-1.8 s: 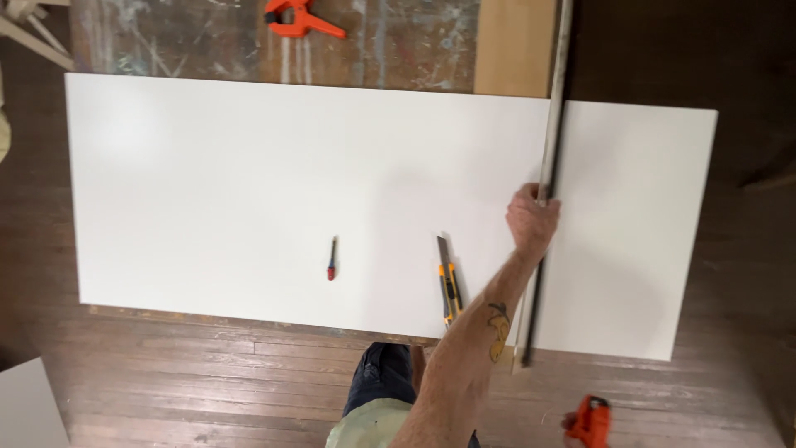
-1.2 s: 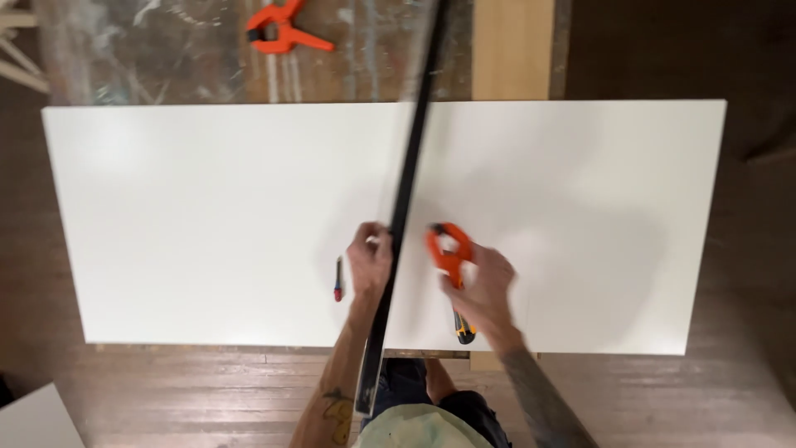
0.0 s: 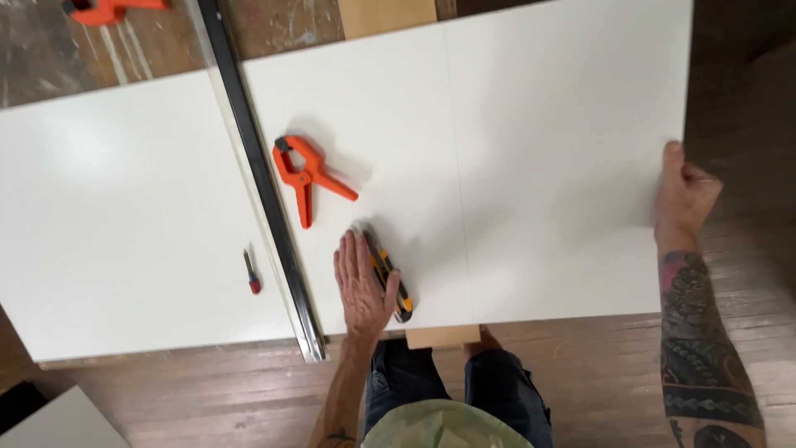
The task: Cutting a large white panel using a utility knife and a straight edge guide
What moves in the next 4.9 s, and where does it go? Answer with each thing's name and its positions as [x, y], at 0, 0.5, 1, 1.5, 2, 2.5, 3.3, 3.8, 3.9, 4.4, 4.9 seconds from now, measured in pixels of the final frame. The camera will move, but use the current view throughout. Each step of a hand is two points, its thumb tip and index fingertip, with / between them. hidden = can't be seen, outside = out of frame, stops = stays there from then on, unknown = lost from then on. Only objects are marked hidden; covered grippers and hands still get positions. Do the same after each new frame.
yellow and black utility knife: [387, 273] [387, 273] [387, 273] [387, 273] [532, 236] [494, 58] [492, 53] [493, 49] [491, 51] [490, 65] [493, 93]
large white panel: [348, 184] [373, 179] [370, 173] stops
left hand: [398, 270]/[361, 238] [452, 234]/[421, 190] [448, 227]/[420, 185] [430, 224]/[420, 194] [446, 117]/[444, 74] [465, 121]/[457, 73] stops
right hand: [673, 144]/[683, 193] [700, 134]/[704, 181] [674, 136]/[657, 168] [561, 230]/[558, 204] [504, 256]/[536, 229] [494, 101]/[498, 38] [492, 104]/[493, 34] [487, 89]/[493, 30] [489, 90]/[493, 32] [486, 101]/[492, 42] [490, 131]/[496, 74]

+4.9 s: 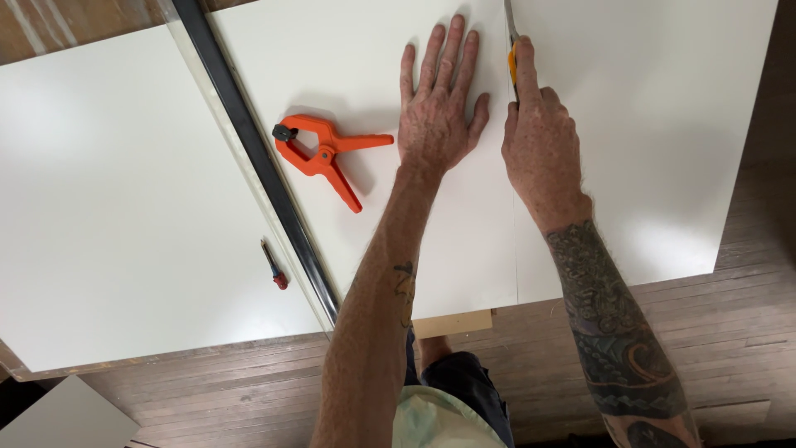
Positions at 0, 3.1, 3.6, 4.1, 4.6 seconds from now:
yellow and black utility knife: [514, 60] [765, 337] [739, 117] [718, 105] [749, 116]
large white panel: [377, 152] [377, 152] [379, 168] [378, 153] [377, 172]
left hand: [486, 93]/[472, 33] [520, 445]/[563, 433] [476, 209]/[444, 157] [479, 210]/[445, 157] [479, 195]/[449, 146]
right hand: [513, 110]/[526, 41] [707, 327]/[709, 333] [690, 122]/[695, 127] [675, 119]/[678, 116] [702, 123]/[714, 132]

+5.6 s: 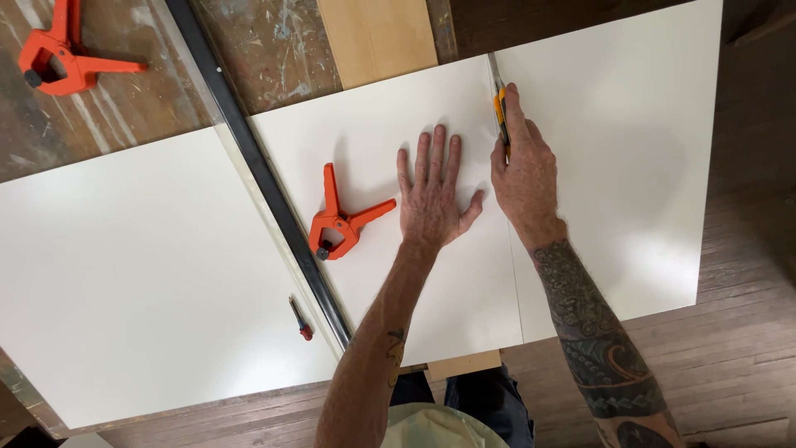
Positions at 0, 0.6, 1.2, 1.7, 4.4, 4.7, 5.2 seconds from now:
yellow and black utility knife: [500, 108] [500, 106] [498, 104] [501, 116] [540, 433] [697, 359] [682, 250]
right hand: [503, 137]/[512, 87] [503, 142]/[511, 89] [503, 137]/[507, 83] [507, 148]/[510, 95] outside/[534, 410] [672, 367]/[671, 378] [650, 259]/[660, 250]

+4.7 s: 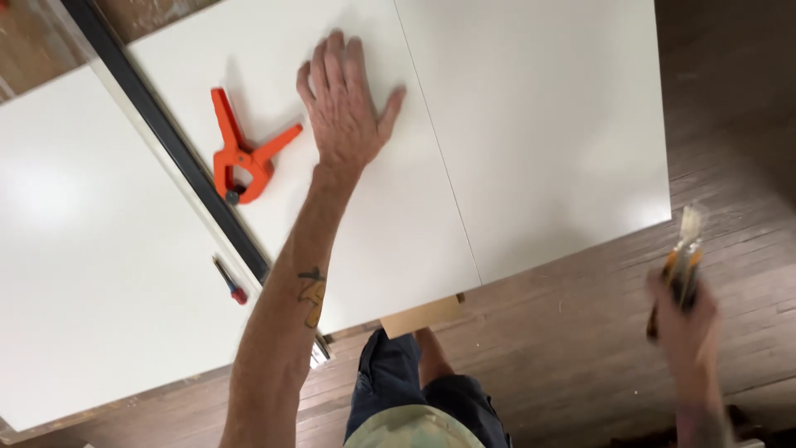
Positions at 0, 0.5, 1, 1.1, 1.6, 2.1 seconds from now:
yellow and black utility knife: [679, 271] [639, 137] outside outside outside [703, 40]
left hand: [404, 82]/[352, 29] [499, 377]/[508, 338] [384, 92]/[339, 51] [382, 26]/outside [389, 23]/outside [397, 61]/[349, 16]
right hand: [651, 285]/[653, 299] [604, 154]/[616, 144] [660, 11]/[658, 2] outside outside [694, 33]/[670, 28]

